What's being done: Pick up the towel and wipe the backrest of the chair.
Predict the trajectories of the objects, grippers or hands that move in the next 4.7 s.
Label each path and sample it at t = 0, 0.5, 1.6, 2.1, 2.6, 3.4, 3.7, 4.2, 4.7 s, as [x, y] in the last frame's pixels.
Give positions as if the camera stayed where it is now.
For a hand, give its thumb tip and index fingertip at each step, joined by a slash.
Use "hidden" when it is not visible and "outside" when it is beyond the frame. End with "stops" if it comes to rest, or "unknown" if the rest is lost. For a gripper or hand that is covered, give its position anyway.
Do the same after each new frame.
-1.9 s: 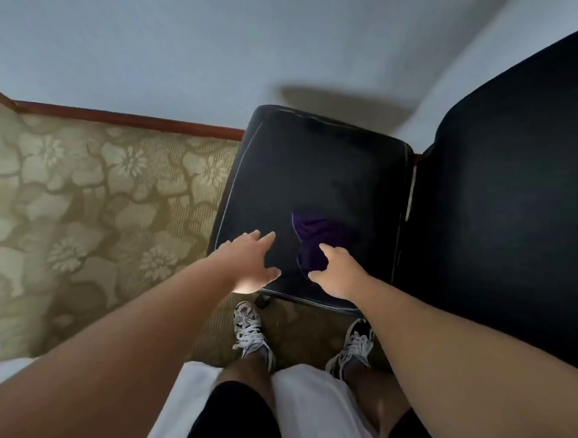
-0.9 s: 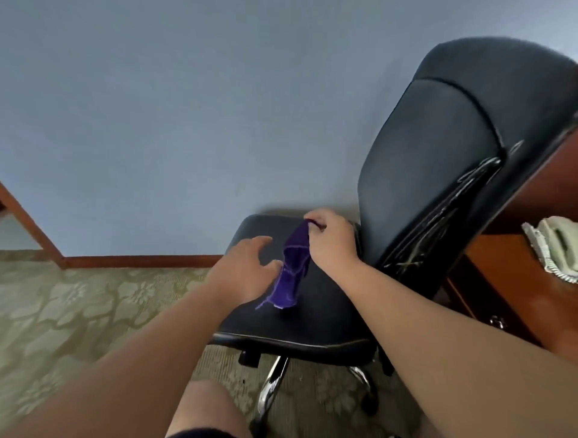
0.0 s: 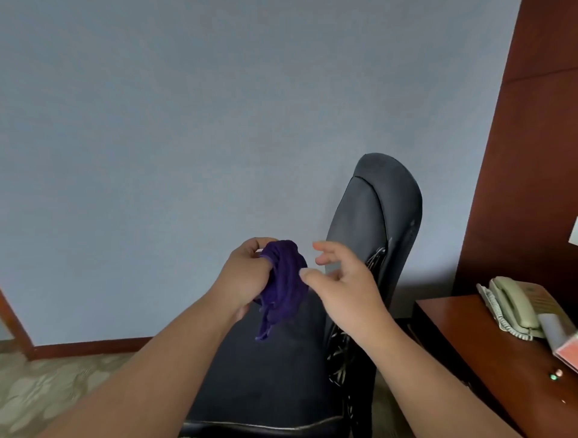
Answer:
purple towel: [282, 282] [309, 285] [377, 282] [405, 245] [400, 224] [384, 249] [376, 247] [379, 270] [387, 252]
black leather swivel chair: [339, 321] [339, 321] [338, 293] [335, 283] [333, 285] [330, 281] stops
left hand: [278, 261]/[285, 250] [311, 254]/[325, 256] [394, 213]/[391, 227] [403, 246]/[398, 244] [404, 222]/[397, 229] [388, 248]/[382, 258] [384, 243]/[377, 258] [384, 270]/[378, 271] [397, 247]/[395, 256]
right hand: [305, 269]/[310, 246] [307, 252]/[312, 246] [417, 200]/[411, 189] [421, 189]/[418, 172] [421, 189]/[417, 176] [424, 192]/[424, 171] [420, 194]/[418, 175] stops

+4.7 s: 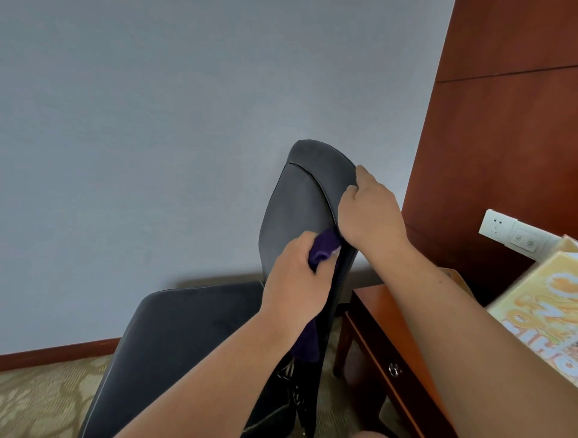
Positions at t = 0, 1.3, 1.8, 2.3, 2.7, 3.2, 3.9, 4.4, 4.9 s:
purple towel: [322, 250] [317, 332] [307, 295] [321, 265] [311, 279] [309, 281] [303, 303] [316, 291] [284, 305]
left hand: [332, 246]/[329, 256] [319, 260]/[317, 280] [309, 296]/[311, 287] [323, 257]/[323, 273] [313, 276]/[311, 300] [317, 274]/[321, 283] [311, 260]/[308, 273] [321, 237]/[316, 249] [289, 249]/[289, 262]
right hand: [359, 188]/[360, 167] [353, 190]/[357, 167] [351, 189]/[357, 164] [353, 189]/[358, 165] [352, 191]/[356, 167] [354, 194]/[352, 176] [354, 192]/[354, 170] [356, 197]/[355, 175] [349, 191]/[346, 190]

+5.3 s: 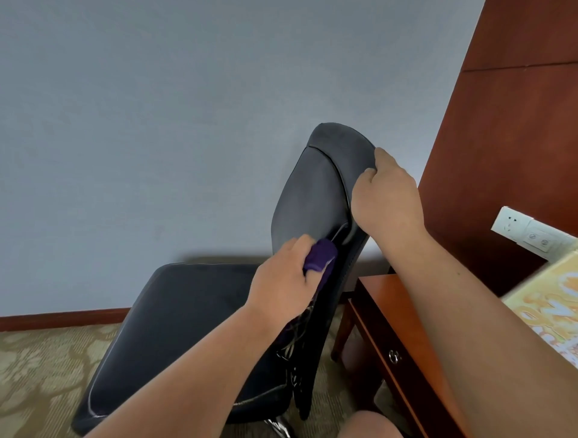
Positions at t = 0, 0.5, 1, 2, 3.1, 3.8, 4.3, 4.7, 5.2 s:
purple towel: [322, 258] [307, 275] [312, 279] [310, 299] [331, 257] [332, 258] [317, 297] [337, 255] [326, 263]
black leather swivel chair: [280, 251] [284, 251] [287, 253] [288, 258] [286, 252] [285, 250] [295, 253] [304, 254] [300, 250]
left hand: [323, 252]/[316, 254] [310, 267]/[303, 277] [315, 272]/[303, 283] [316, 297]/[309, 312] [336, 246]/[330, 270] [333, 249]/[329, 265] [329, 264]/[320, 283] [340, 255]/[336, 267] [333, 231]/[321, 250]
right hand: [377, 174]/[379, 149] [380, 175]/[382, 152] [379, 176]/[373, 165] [378, 176]/[372, 161] [379, 175]/[374, 158] [380, 175]/[378, 155] [373, 166]/[372, 160] [376, 164]/[374, 158] [386, 165]/[378, 166]

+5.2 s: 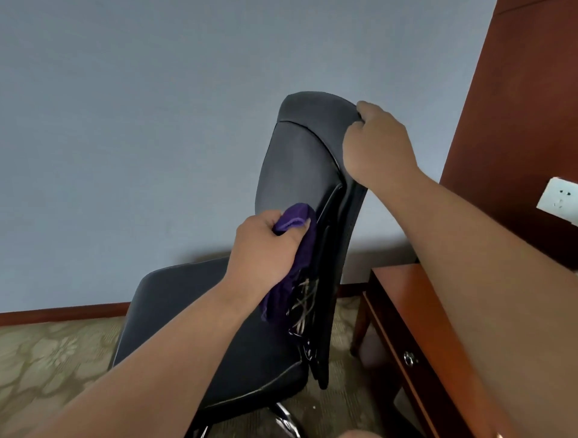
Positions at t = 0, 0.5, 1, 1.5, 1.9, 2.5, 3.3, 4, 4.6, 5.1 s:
purple towel: [295, 257] [305, 245] [324, 186] [311, 213] [334, 185] [272, 273] [286, 283] [282, 284] [275, 296] [270, 299]
black leather swivel chair: [268, 242] [273, 228] [258, 231] [259, 229] [267, 231] [263, 242] [248, 254] [241, 254] stops
left hand: [303, 218]/[289, 242] [311, 229]/[309, 234] [324, 175]/[318, 193] [314, 197]/[309, 212] [335, 179]/[330, 184] [273, 260]/[272, 272] [285, 290]/[281, 276] [282, 290]/[273, 282] [274, 301]/[266, 299] [272, 306]/[271, 295]
right hand: [367, 132]/[356, 134] [373, 129]/[369, 126] [364, 121]/[359, 116] [363, 121]/[346, 116] [364, 124]/[351, 129] [365, 128]/[357, 134] [355, 139]/[348, 141] [349, 140]/[335, 146] [349, 138]/[330, 145] [351, 136]/[334, 134]

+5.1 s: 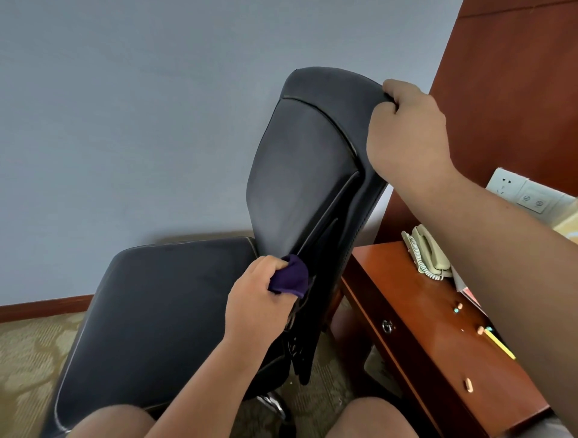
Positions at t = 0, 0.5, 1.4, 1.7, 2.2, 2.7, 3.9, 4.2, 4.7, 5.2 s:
purple towel: [290, 277] [317, 286] [304, 278] [299, 270] [294, 275] [334, 217] [327, 242] [336, 237] [327, 230] [333, 255]
black leather swivel chair: [273, 231] [277, 234] [276, 234] [275, 233] [275, 232] [267, 225] [271, 229] [273, 224] [275, 213] [284, 219]
left hand: [292, 283]/[291, 273] [316, 288]/[317, 271] [304, 278]/[303, 265] [301, 268]/[300, 261] [298, 270]/[293, 267] [335, 211]/[337, 209] [330, 241]/[331, 231] [343, 231]/[337, 231] [332, 221]/[331, 223] [337, 247]/[331, 252]
right hand: [396, 110]/[392, 104] [402, 117]/[397, 119] [399, 115]/[392, 117] [397, 117]/[391, 121] [398, 115]/[383, 117] [397, 113]/[373, 110] [396, 113]/[388, 112] [395, 111]/[376, 117] [388, 107]/[371, 100] [387, 121]/[392, 112]

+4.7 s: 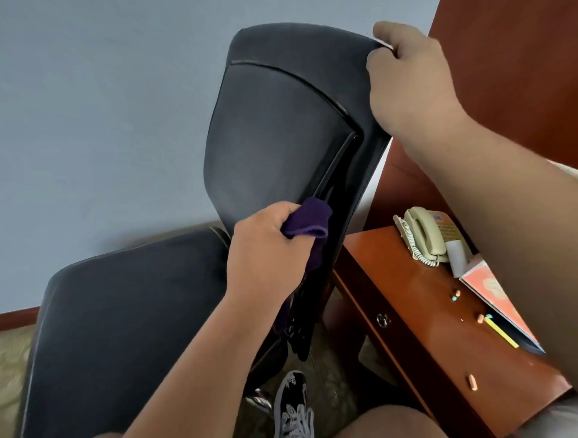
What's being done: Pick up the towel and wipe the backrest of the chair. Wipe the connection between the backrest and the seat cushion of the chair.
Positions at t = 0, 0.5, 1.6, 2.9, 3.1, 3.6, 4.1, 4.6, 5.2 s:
purple towel: [309, 228] [318, 257] [300, 302] [355, 135] [312, 235] [306, 200] [307, 218] [303, 262] [312, 230]
black leather swivel chair: [246, 208] [255, 216] [244, 216] [236, 209] stops
left hand: [315, 217]/[313, 219] [323, 247]/[316, 252] [293, 291]/[317, 244] [255, 261]/[284, 218] [256, 260]/[282, 214] [254, 257]/[281, 213] [254, 253]/[276, 214] [260, 250]/[278, 216] [260, 255]/[276, 218]
right hand: [382, 62]/[359, 55] [381, 80]/[386, 69] [309, 262]/[315, 244] [352, 143]/[368, 110] [310, 246]/[321, 221] [301, 212]/[311, 184] [313, 213]/[320, 188] [304, 258]/[314, 242] [314, 227]/[328, 209]

